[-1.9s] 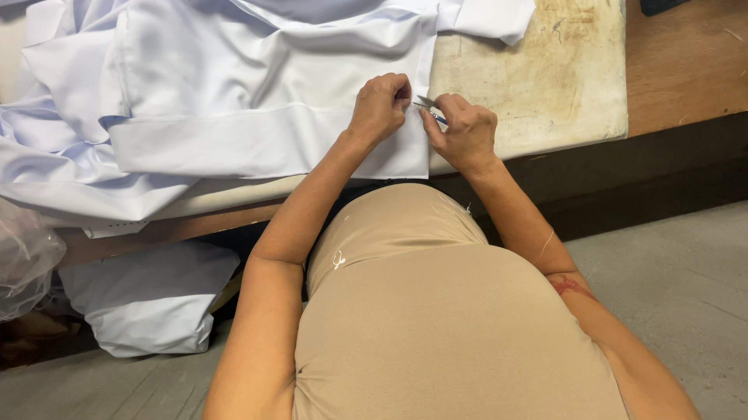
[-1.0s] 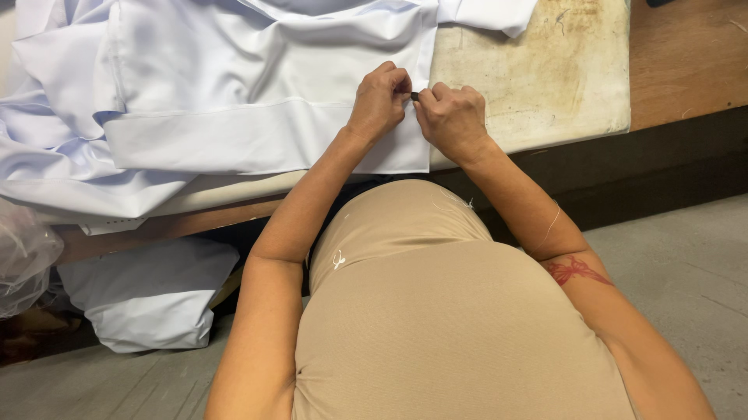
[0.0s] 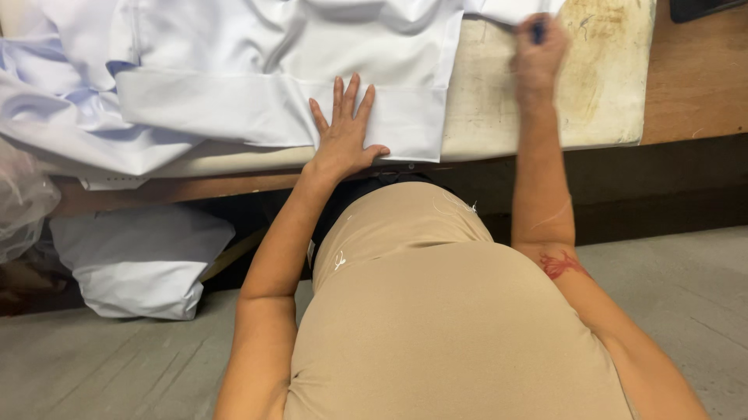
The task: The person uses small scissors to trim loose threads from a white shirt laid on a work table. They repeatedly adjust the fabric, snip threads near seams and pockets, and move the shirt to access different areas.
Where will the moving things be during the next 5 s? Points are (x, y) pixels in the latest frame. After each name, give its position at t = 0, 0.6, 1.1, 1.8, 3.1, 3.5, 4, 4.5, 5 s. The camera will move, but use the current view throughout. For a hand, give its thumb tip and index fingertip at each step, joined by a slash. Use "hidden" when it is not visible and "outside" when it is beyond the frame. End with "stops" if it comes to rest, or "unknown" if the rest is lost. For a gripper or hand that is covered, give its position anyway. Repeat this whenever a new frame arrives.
white shirt: (245, 49) (246, 55) (251, 52) (278, 65) (328, 93) (327, 102) (330, 62) (340, 64) (328, 69)
small blue-handled thread scissors: (538, 30) (460, 80) (458, 82) (448, 86) (615, 142) (571, 131) (575, 154) (580, 95) (549, 166)
left hand: (389, 155)/(371, 87) (432, 81)/(433, 64) (431, 60)/(427, 64) (430, 76)/(427, 77) (61, 196)/(66, 194) (98, 195)/(55, 216) (90, 177)/(31, 166) (226, 85)/(242, 68) (154, 137)/(144, 127)
right hand: (517, 29)/(519, 36) (450, 84)/(463, 75) (450, 84)/(463, 83) (440, 88)/(453, 87) (590, 144)/(610, 140) (554, 132)/(578, 129) (569, 160)/(581, 161) (579, 96)/(589, 96) (540, 169)/(557, 167)

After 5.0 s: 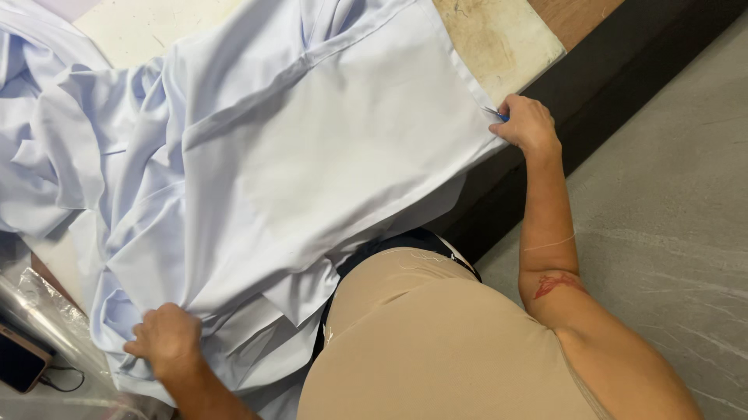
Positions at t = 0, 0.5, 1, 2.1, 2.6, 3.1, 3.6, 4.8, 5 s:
white shirt: (275, 181) (243, 200) (203, 189) (201, 241) (200, 236) (188, 189) (198, 203) (205, 233) (205, 230)
small blue-handled thread scissors: (499, 114) (424, 18) (407, 55) (304, 95) (305, 98) (328, 117) (352, 139) (354, 116) (366, 99)
left hand: (195, 315)/(186, 312) (303, 150)/(282, 109) (378, 106)/(378, 69) (287, 181)/(282, 132) (296, 153)/(288, 151) (311, 178)/(309, 147) (324, 165)/(317, 132) (336, 140)/(331, 107) (332, 138)/(322, 101)
right hand: (493, 122)/(507, 110) (407, 29)/(419, 23) (398, 62)/(398, 57) (283, 112)/(294, 120) (293, 117)/(304, 121) (312, 132)/(320, 133) (352, 138)/(350, 146) (351, 114)/(356, 124) (365, 96)/(364, 102)

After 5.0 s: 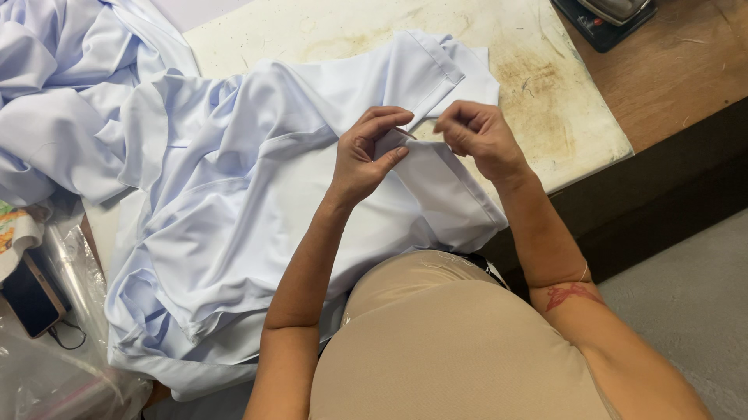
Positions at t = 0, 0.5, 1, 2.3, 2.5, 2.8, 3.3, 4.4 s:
white shirt: (286, 201) (286, 181) (289, 165) (282, 200) (285, 196) (288, 197) (298, 201) (308, 191)
small blue-handled thread scissors: (444, 128) (439, 139) (448, 163) (443, 137) (439, 136) (434, 131) (552, 64) (417, 96)
left hand: (410, 152)/(411, 120) (435, 214)/(458, 182) (420, 169)/(416, 142) (407, 117)/(405, 119) (408, 116)/(406, 119) (409, 120)/(407, 124) (421, 211)/(416, 209) (326, 210)/(309, 174)
right hand: (445, 126)/(441, 131) (425, 147)/(422, 144) (426, 168)/(433, 170) (431, 139)/(444, 130) (427, 138)/(441, 130) (430, 131)/(441, 128) (533, 66)/(538, 67) (408, 98)/(417, 93)

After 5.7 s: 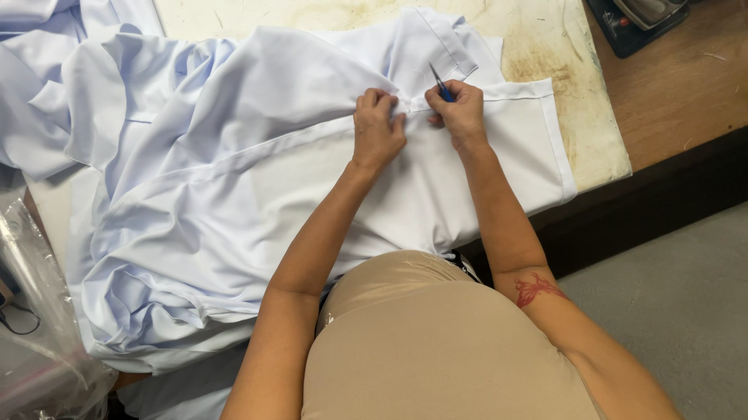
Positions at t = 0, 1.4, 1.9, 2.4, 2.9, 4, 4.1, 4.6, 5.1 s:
small blue-handled thread scissors: (443, 86) (438, 92) (446, 105) (435, 110) (445, 112) (441, 118) (446, 112) (425, 104) (441, 106)
left hand: (402, 115)/(396, 100) (412, 109)/(405, 100) (410, 102)/(401, 86) (407, 103)/(400, 85) (406, 101)/(407, 94) (412, 98)/(410, 100) (410, 98)/(409, 100) (411, 115)/(412, 101) (411, 114)/(407, 108)
right hand: (427, 90)/(431, 96) (424, 108)/(426, 110) (435, 99)/(441, 100) (423, 110)/(431, 109) (431, 111)/(438, 110) (428, 114)/(434, 116) (429, 111)/(435, 108) (414, 103)/(417, 106) (430, 103)/(437, 111)

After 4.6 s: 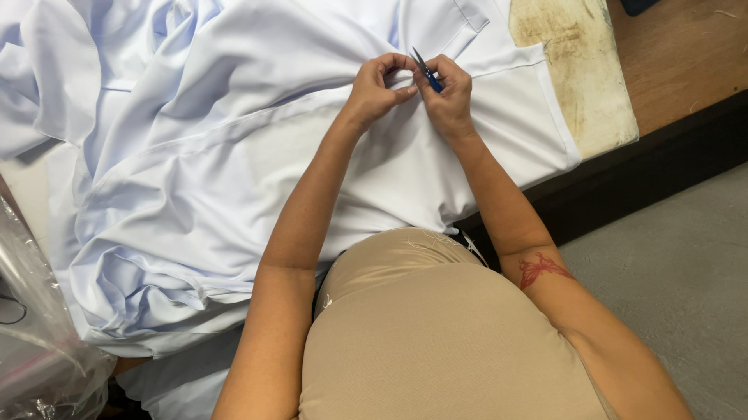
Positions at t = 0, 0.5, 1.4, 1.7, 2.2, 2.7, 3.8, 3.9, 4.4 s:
small blue-handled thread scissors: (428, 73) (445, 76) (430, 88) (433, 86) (537, 64) (448, 68) (422, 73) (447, 63) (446, 48)
left hand: (413, 86)/(414, 70) (413, 85)/(409, 79) (411, 87)/(412, 80) (412, 88)/(413, 79) (390, 116)/(378, 59) (412, 92)/(408, 69) (409, 97)/(410, 99) (407, 102)/(407, 101) (379, 142)/(400, 118)
right hand: (416, 72)/(420, 76) (433, 72)/(441, 81) (419, 91)/(434, 86) (426, 86)/(438, 86) (514, 68)/(538, 62) (433, 71)/(437, 67) (415, 81)/(420, 78) (434, 69)/(437, 70) (440, 52)/(456, 27)

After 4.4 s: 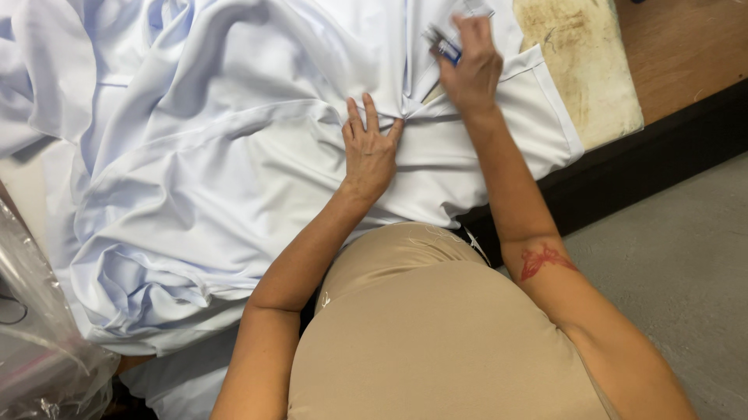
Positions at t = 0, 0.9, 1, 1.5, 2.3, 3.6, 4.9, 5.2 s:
white shirt: (284, 147) (285, 163) (285, 164) (277, 162) (296, 170) (305, 164) (312, 181) (315, 166)
small blue-handled thread scissors: (445, 47) (533, 77) (537, 74) (495, 36) (497, 65) (468, 94) (487, 77) (493, 69)
left hand: (380, 142)/(401, 117) (284, 164)/(294, 154) (274, 170)/(282, 162) (275, 187)/(270, 177) (464, 105)/(457, 63) (445, 87)/(440, 86) (192, 292)/(183, 272) (160, 236)/(122, 235)
right hand: (440, 50)/(455, 25) (524, 75)/(529, 75) (530, 70)/(534, 70) (489, 37)/(495, 37) (487, 75)/(480, 77) (453, 90)/(464, 96) (488, 89)/(494, 78) (502, 75)/(502, 65)

